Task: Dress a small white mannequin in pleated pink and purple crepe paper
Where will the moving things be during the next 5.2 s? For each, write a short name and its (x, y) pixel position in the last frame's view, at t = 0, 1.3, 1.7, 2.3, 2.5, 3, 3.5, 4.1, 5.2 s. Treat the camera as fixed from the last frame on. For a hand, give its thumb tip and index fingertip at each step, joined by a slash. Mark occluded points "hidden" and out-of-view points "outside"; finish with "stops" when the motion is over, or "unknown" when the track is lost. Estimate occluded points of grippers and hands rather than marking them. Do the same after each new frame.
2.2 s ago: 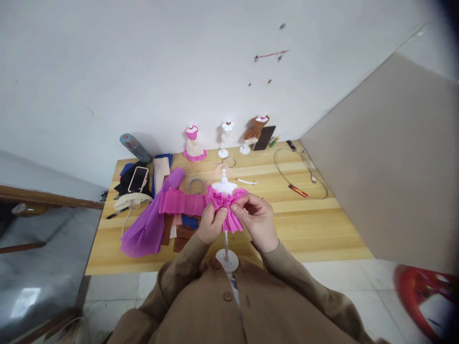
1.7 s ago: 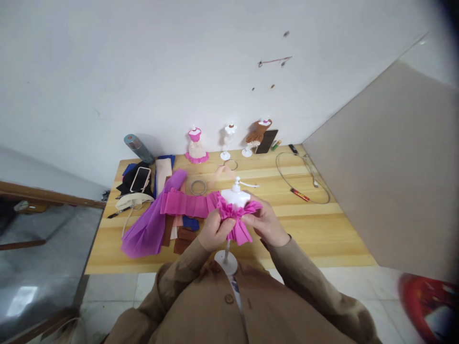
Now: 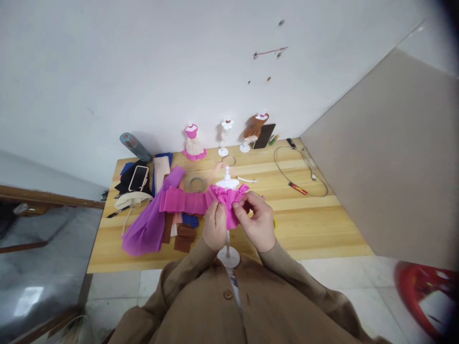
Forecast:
small white mannequin in pleated pink paper: (228, 206) (224, 206) (225, 206) (225, 205) (224, 206) (226, 207) (228, 210) (225, 207) (214, 199)
left hand: (221, 206)/(227, 203) (219, 203)/(223, 200) (220, 202)/(226, 207) (223, 204)/(226, 208) (219, 196)/(224, 197) (221, 200)/(225, 197) unknown
right hand: (235, 203)/(241, 211) (231, 202)/(234, 206) (230, 202)/(234, 206) (230, 204)/(234, 206) (232, 202)/(230, 198) (234, 199)/(237, 205) (236, 202)/(238, 208) (236, 207)/(233, 210) (222, 207)/(223, 197)

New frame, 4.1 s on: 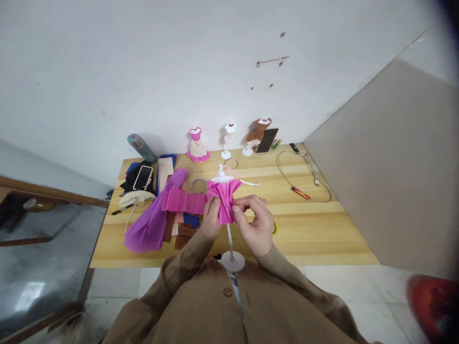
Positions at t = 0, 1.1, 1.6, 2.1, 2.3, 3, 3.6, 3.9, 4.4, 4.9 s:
small white mannequin in pleated pink paper: (226, 205) (215, 199) (214, 196) (218, 194) (221, 194) (225, 192) (219, 190) (210, 194) (206, 195) (189, 205)
long pink crepe paper strip: (194, 203) (194, 203) (194, 203) (194, 203) (194, 203) (194, 203) (194, 203) (194, 203) (194, 203) (205, 200)
left hand: (223, 201)/(227, 200) (208, 189)/(214, 190) (206, 188)/(213, 190) unknown
right hand: (235, 205)/(233, 207) (222, 206)/(224, 196) (218, 218)/(219, 210) (222, 217)/(223, 220) (224, 219)/(224, 219) (226, 212)/(225, 211) (220, 209)/(225, 214) (218, 211)/(218, 212) (217, 213)/(216, 215) (218, 216)/(215, 213)

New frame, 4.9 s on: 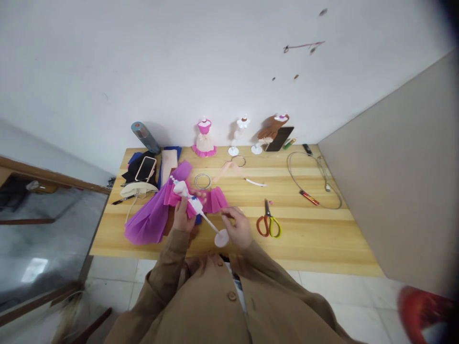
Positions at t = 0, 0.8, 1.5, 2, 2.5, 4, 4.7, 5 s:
small white mannequin in pleated pink paper: (194, 203) (181, 206) (154, 207) (184, 202) (202, 199) (206, 194) (210, 196) (210, 196)
long pink crepe paper strip: (212, 201) (206, 197) (226, 193) (229, 177) (238, 187) (268, 198) (261, 191) (247, 205)
left hand: (188, 193)/(192, 196) (180, 201)/(185, 201) (147, 196)/(155, 194) (185, 189)/(189, 190) (213, 188)/(213, 184) (210, 197)/(205, 197) (206, 196)/(206, 200) (230, 215)/(233, 225)
right hand: (223, 216)/(219, 212) (228, 195)/(232, 199) (274, 190)/(280, 179) (240, 178)/(240, 179) (221, 199)/(213, 186) (286, 199)/(287, 196) (265, 196)/(266, 194) (226, 223)/(223, 223)

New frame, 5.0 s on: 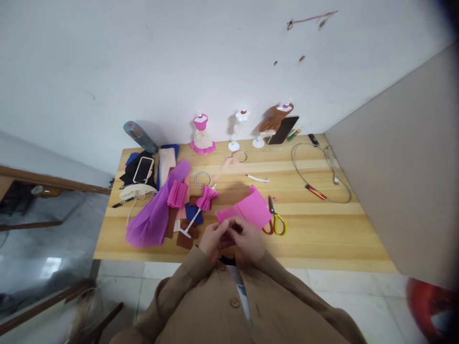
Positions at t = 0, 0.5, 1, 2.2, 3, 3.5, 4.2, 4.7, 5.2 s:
long pink crepe paper strip: (247, 210) (243, 206) (225, 220) (237, 220) (236, 219) (238, 219) stops
left hand: (230, 219)/(234, 228) (225, 229)/(224, 236) (218, 217)/(213, 216) (226, 211)/(221, 217) (227, 209)/(227, 205) (231, 214)/(227, 203) (230, 213)/(221, 211) (227, 215)/(221, 212) (227, 217)/(221, 215)
right hand: (226, 227)/(223, 227) (234, 230)/(228, 212) (234, 212)/(235, 208) (252, 210)/(252, 209) (259, 208)/(259, 207) (263, 208)/(263, 205) (261, 212)/(267, 214) (264, 214)/(267, 207) (264, 213)/(266, 205)

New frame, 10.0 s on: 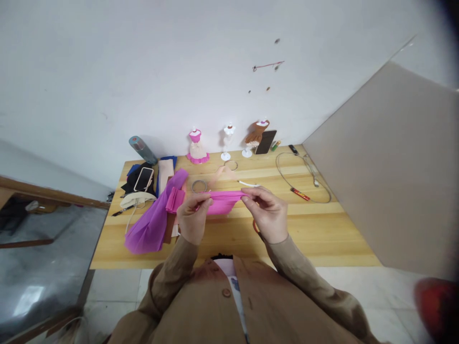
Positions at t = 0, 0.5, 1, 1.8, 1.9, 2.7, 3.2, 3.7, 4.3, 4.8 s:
small white mannequin in pleated pink paper: hidden hidden hidden hidden hidden (194, 206) (194, 206) (200, 207) (205, 207) (205, 207)
long pink crepe paper strip: (224, 201) (222, 199) (220, 195) (223, 193) (224, 196) (216, 213) (150, 218) (144, 188) (162, 188) (162, 188)
folded brown crepe paper piece: hidden hidden hidden hidden hidden (186, 244) (186, 244) (186, 244) (187, 242) (175, 237)
left hand: (211, 200)/(210, 197) (208, 196)/(211, 194) (206, 195)/(203, 193) (207, 197)/(204, 195) (208, 200)/(206, 198) (197, 210)/(195, 194) (117, 204)/(120, 208) (122, 191)/(118, 185) (180, 230)/(186, 224) (169, 229)/(170, 231)
right hand: (243, 197)/(241, 192) (243, 194)/(238, 197) (239, 193)/(239, 192) (244, 195)/(240, 189) (245, 199)/(240, 194) (212, 195)/(210, 199) (199, 216)/(200, 216) unknown

